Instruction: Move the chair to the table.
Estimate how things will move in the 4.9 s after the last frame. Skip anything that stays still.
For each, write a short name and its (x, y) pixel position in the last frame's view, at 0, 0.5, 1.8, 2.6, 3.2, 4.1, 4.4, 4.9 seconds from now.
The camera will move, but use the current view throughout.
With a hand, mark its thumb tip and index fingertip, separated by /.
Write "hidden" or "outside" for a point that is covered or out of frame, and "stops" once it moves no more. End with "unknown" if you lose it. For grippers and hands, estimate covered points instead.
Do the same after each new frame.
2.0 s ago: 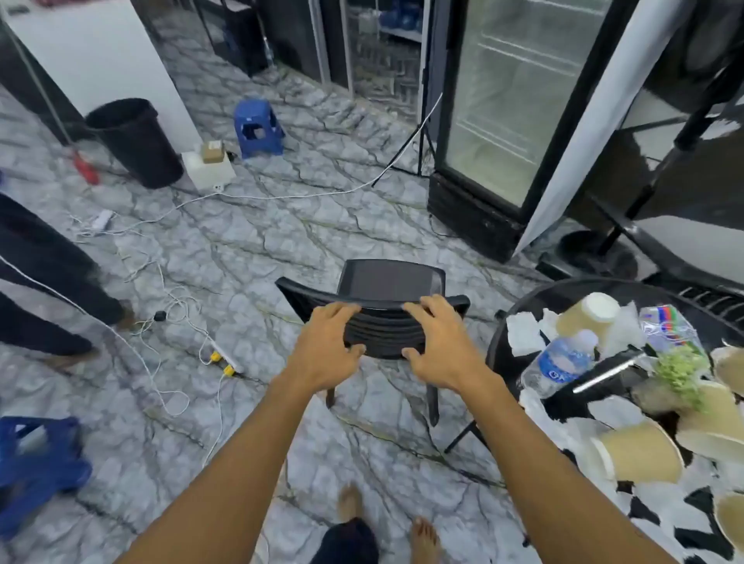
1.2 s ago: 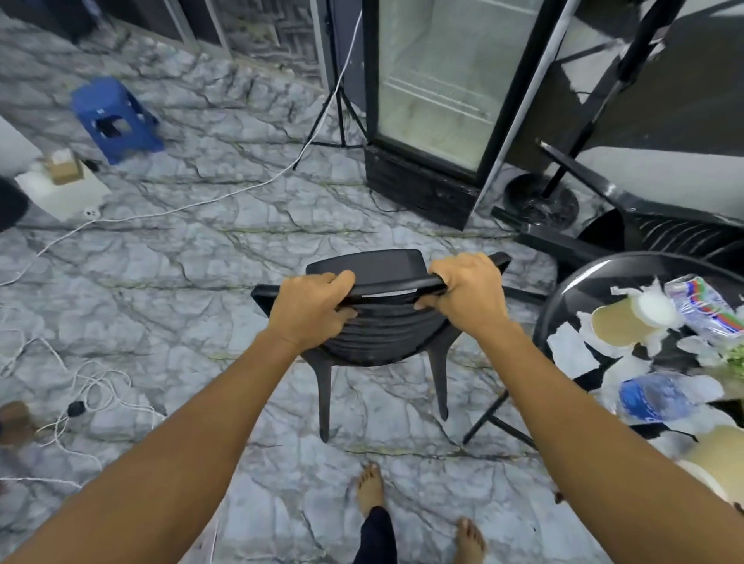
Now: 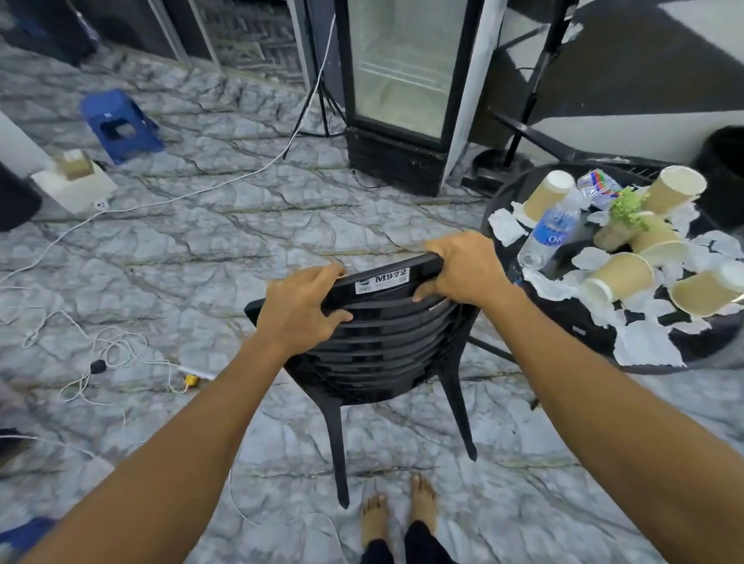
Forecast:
black plastic chair: (378, 349) (392, 391) (581, 490) (581, 481) (558, 478) (519, 424) (516, 431) (518, 431)
left hand: (350, 315)/(336, 273) (383, 371)/(363, 336) outside outside (736, 526)/(708, 480) (594, 513)/(572, 499) (579, 536)/(580, 517) (561, 555)/(564, 549)
right hand: (412, 299)/(430, 269) (468, 379)/(520, 359) outside outside outside outside outside outside

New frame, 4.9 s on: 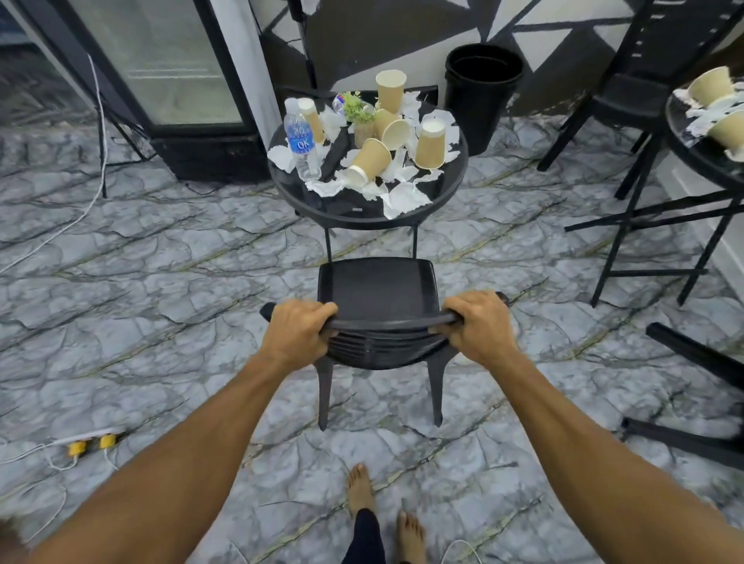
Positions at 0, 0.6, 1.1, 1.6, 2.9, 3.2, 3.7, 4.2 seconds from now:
black plastic chair: (379, 320) (376, 319) (376, 317) (374, 319) (360, 294) (360, 294) (360, 294) hidden
left hand: (326, 331)/(324, 325) (355, 330)/(330, 343) (354, 329)/(334, 339) (346, 334)/(332, 337) (622, 282)/(610, 259) (641, 250)/(630, 233) (629, 182)/(616, 172) (607, 112)/(592, 107)
right hand: (436, 323)/(453, 320) (415, 327)/(432, 327) (417, 329)/(435, 325) (409, 334)/(428, 328) (692, 295)/(694, 284) (702, 260)/(699, 251) (682, 188)/(679, 186) (646, 111)/(639, 110)

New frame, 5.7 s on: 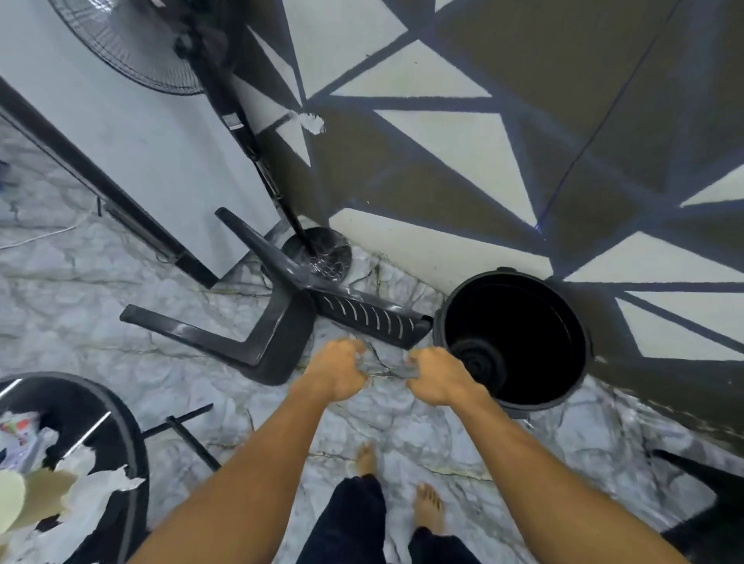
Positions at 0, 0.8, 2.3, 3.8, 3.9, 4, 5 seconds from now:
black plastic chair: (296, 308) (305, 298) (208, 297) (202, 271) (199, 268) (191, 262) (175, 226)
left hand: (364, 373)/(365, 349) (384, 311)/(385, 291) (318, 321)/(302, 315) (120, 210)/(77, 210) (113, 208)/(66, 209) (99, 215)/(50, 214) (94, 179)/(58, 186)
right hand: (415, 381)/(415, 374) (398, 308)/(402, 293) (225, 313)/(210, 282) (144, 197)/(123, 165) (134, 188)/(116, 161) (121, 177)/(105, 155) (99, 136)/(92, 124)

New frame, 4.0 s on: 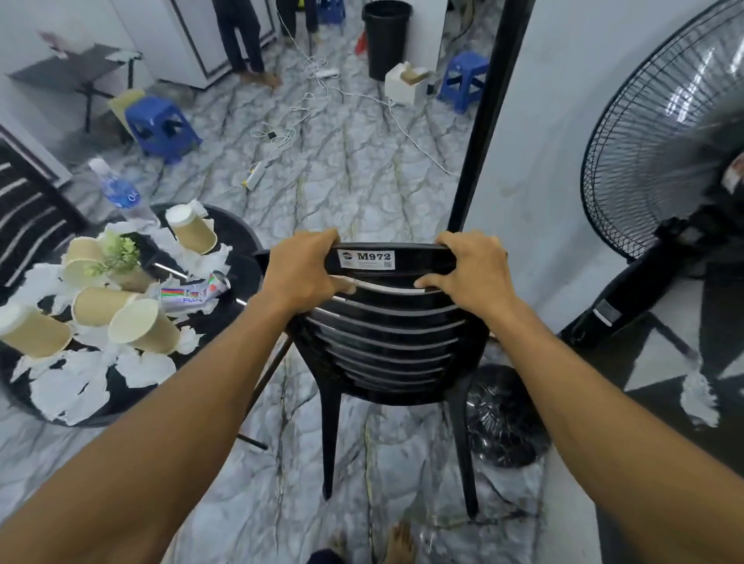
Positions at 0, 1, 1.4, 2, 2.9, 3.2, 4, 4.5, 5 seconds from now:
black plastic chair: (389, 343) (408, 332) (359, 358) (346, 351) (318, 392) (311, 388) (334, 408) (334, 396) (328, 403)
left hand: (357, 288)/(334, 255) (412, 248)/(383, 231) (328, 291)/(292, 285) (296, 298)/(257, 298) (307, 396)/(278, 413) (293, 398)/(257, 382) (387, 471)/(385, 468) (399, 461)/(393, 452) (379, 474)/(379, 471)
right hand: (412, 283)/(435, 253) (466, 226)/(483, 206) (376, 245)/(383, 220) (344, 251)/(353, 223) (349, 323)/(346, 293) (339, 319)/(334, 292) (424, 337)/(427, 332) (430, 325)/(429, 323) (427, 344)/(432, 339)

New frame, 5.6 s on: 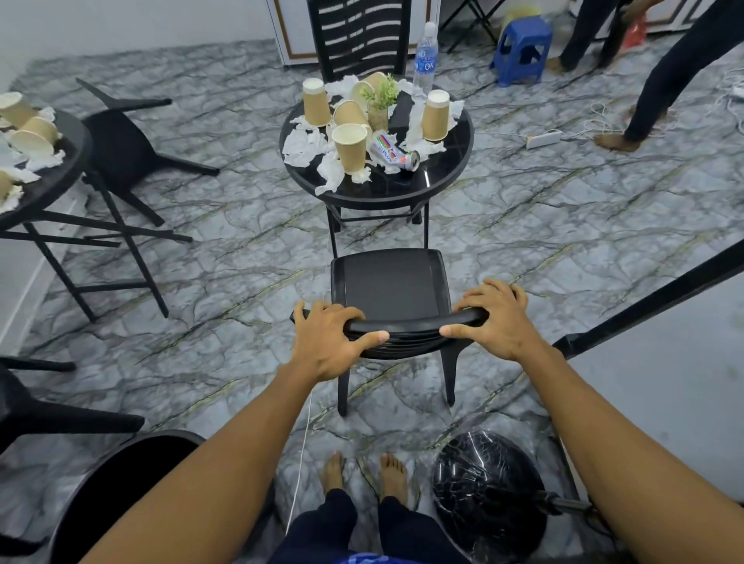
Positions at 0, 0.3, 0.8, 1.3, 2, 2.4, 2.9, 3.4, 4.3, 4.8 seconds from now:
left hand: (384, 327)/(366, 324) (396, 308)/(380, 312) (391, 323)/(376, 329) (305, 286)/(295, 277) (142, 244)/(138, 231) (125, 209)/(124, 201) (149, 139)/(146, 139) (162, 88)/(159, 86) (178, 17)/(178, 20) outside
right hand: (444, 327)/(452, 313) (458, 308)/(465, 302) (452, 324)/(462, 317) (365, 274)/(370, 271) (186, 234)/(201, 228) (167, 199)/(179, 195) (181, 128)/(194, 131) (182, 81)/(191, 84) (199, 9)/(204, 13) outside

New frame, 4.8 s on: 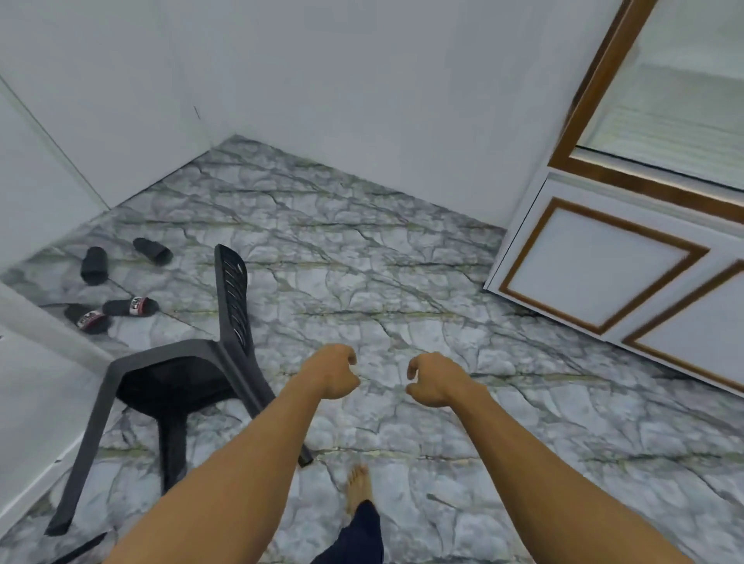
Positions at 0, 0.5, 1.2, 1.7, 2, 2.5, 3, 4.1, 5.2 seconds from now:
black plastic chair: (198, 372) (198, 372) (198, 372) (198, 372) (187, 372) (190, 381) (182, 351) (168, 442) (80, 464)
left hand: (355, 379)/(352, 358) (321, 260)/(315, 252) (241, 199)/(235, 200) (215, 218)/(212, 222) (222, 239)/(215, 243) (220, 244)/(220, 245) (140, 198)/(129, 194) (91, 304)/(47, 319) outside
right hand: (408, 386)/(411, 375) (364, 260)/(366, 261) (264, 191)/(265, 195) (231, 215)/(232, 220) (235, 237)/(227, 238) (233, 246)/(223, 246) (156, 213)/(152, 208) (86, 286)/(59, 277) outside

